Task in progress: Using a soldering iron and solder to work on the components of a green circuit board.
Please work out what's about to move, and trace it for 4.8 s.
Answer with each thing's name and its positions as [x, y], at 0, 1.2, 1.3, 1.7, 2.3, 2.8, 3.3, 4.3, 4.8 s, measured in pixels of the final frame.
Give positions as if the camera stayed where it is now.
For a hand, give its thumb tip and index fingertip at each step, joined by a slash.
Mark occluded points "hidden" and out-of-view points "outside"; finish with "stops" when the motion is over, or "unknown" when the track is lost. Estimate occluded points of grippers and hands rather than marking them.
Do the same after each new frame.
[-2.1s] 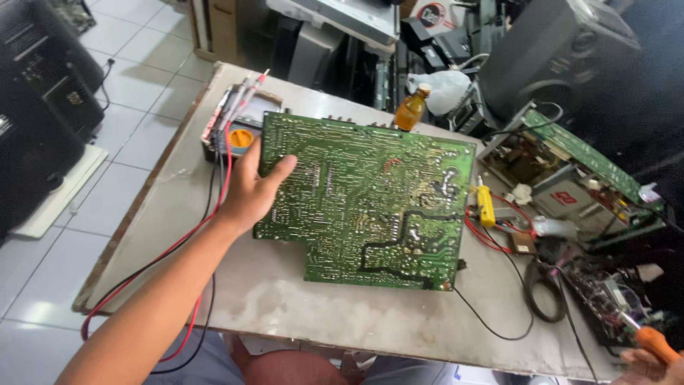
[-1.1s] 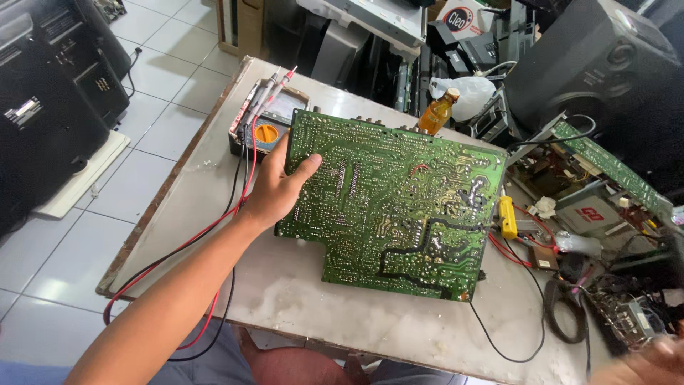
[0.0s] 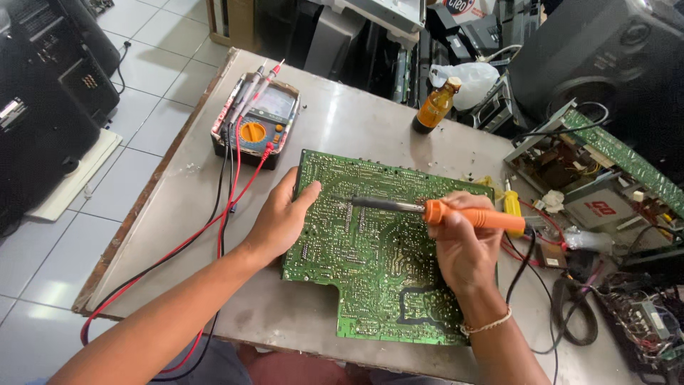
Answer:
orange-handled soldering iron: [438, 213] [442, 212] [441, 212] [440, 214] [439, 214] [439, 215] [439, 217] [638, 219] [680, 232]
left hand: [319, 187]/[322, 182] [316, 190]/[319, 183] [316, 190]/[319, 184] [315, 189]/[319, 192] [317, 190]/[321, 188] [315, 189]/[307, 201] [315, 190]/[309, 201] [339, 192]/[310, 149] [514, 223]/[483, 201]
right hand: [452, 221]/[459, 213] [466, 205]/[464, 212] [465, 206]/[465, 213] [463, 206]/[469, 221] [460, 208]/[468, 225] [459, 208]/[468, 225] [460, 211]/[467, 225] [659, 237]/[662, 238] [681, 251]/outside

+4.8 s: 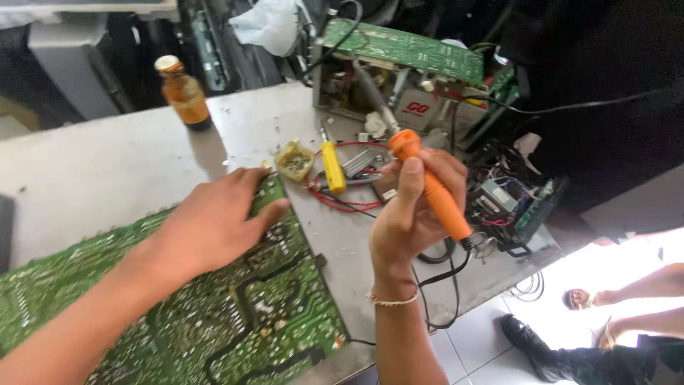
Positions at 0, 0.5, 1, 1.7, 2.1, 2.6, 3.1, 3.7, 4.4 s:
orange-handled soldering iron: [406, 147] [430, 148] [430, 151] [271, 224] [249, 233] [248, 230] [249, 229] [307, 196] [343, 164]
small yellowish flux tub: [294, 163] [302, 159] [269, 119] [95, 223] [103, 237] [111, 238] [117, 236] [63, 186] [105, 194]
left hand: [289, 206]/[263, 191] [315, 192]/[285, 153] [283, 157]/[267, 107] [126, 251]/[22, 213] [132, 258]/[34, 233] [141, 258]/[43, 232] [147, 264]/[43, 225] [86, 219]/[25, 162] [16, 262]/outside
right hand: [416, 168]/[419, 164] [436, 171]/[441, 169] [442, 175]/[445, 173] [297, 223]/[294, 226] [274, 237]/[272, 232] [276, 233]/[271, 227] [278, 232]/[274, 230] [333, 200]/[330, 203] [371, 171]/[368, 175]

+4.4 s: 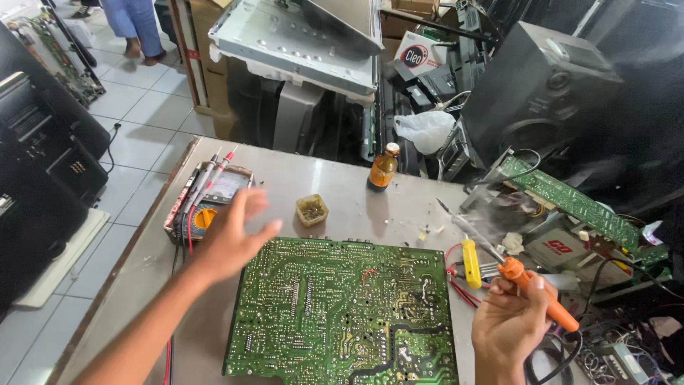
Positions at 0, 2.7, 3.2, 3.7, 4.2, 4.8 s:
large green circuit board: [342, 324] [284, 312] [326, 336] [339, 339] [339, 340] [344, 347]
orange-handled soldering iron: [512, 269] [656, 333] [511, 279] [431, 263] [409, 285] [389, 304]
left hand: [281, 233]/[267, 203] [190, 283]/[183, 255] [233, 288]/[232, 272] [258, 276]/[263, 270] [275, 284]/[271, 293] [264, 292]/[266, 294]
right hand: [539, 286]/[532, 288] outside [539, 295]/[527, 294] [454, 275]/[450, 265] [432, 295]/[426, 288] [406, 306]/[409, 311]

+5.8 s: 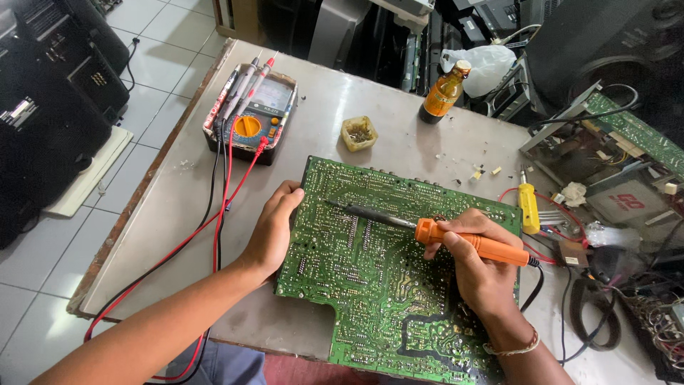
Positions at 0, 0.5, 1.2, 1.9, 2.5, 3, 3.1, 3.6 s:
orange-handled soldering iron: [427, 231] [427, 229] [426, 224] [426, 224] [558, 203] [533, 257] [524, 258] [510, 312]
left hand: [304, 197]/[309, 203] [304, 197]/[315, 200] [308, 201]/[322, 195] [306, 200]/[322, 190] [292, 240]/[286, 208] [231, 288]/[232, 276] [241, 295]/[254, 265] [296, 321]/[282, 254]
right hand: [441, 243]/[438, 234] [444, 239]/[440, 233] [449, 227]/[443, 228] [449, 231]/[442, 229] [576, 228]/[579, 220] [543, 273]/[517, 254] [539, 274]/[511, 257] [509, 365]/[516, 335]

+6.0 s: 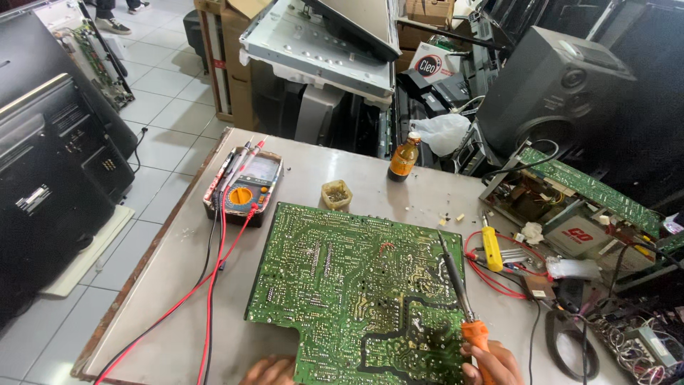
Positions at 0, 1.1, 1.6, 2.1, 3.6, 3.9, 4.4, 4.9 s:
large green circuit board: [361, 294] [361, 294] [361, 294] [361, 294] [425, 214] [422, 234] [406, 241] [358, 290]
orange-handled soldering iron: [474, 333] outside outside outside outside stops
analog multimeter with test leads: [245, 185] [245, 185] [245, 185] [245, 185] [252, 181] [250, 174] [241, 166] [259, 193]
right hand: [472, 366]/[476, 350] outside outside outside [502, 288]/[521, 285] [512, 314]/[522, 304] [509, 323]/[520, 310] [495, 350]/[484, 346]

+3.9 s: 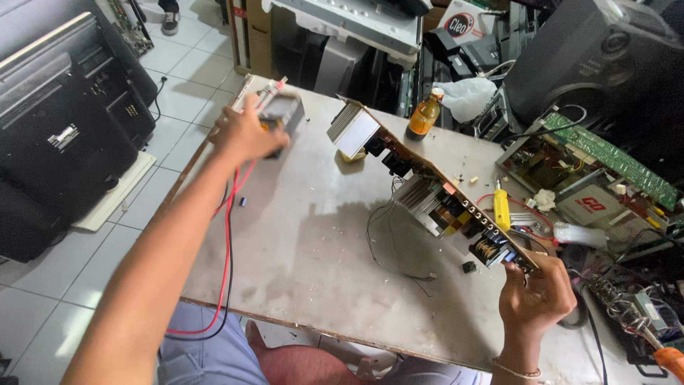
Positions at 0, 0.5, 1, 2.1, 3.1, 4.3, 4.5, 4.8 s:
large green circuit board: [433, 187] [418, 193] [366, 236] [378, 258] [355, 247] [371, 234] stops
analog multimeter with test leads: [269, 121] [261, 111] [276, 140] stops
blue and yellow solder spool: hidden hidden hidden [252, 76] [238, 91] [388, 202] stops
left hand: [282, 142]/[259, 114] [273, 132]/[240, 109] [276, 169]/[260, 132] [250, 112]/[240, 109] [247, 92]/[237, 91] [382, 238]/[388, 189] [389, 236]/[393, 191] [391, 231]/[392, 191]
right hand: [512, 267]/[522, 261] [507, 274]/[520, 265] [490, 298]/[480, 293] [466, 346]/[457, 323] [418, 353]/[442, 321] [378, 227]/[391, 199] [382, 222]/[394, 202] [389, 214]/[396, 205]

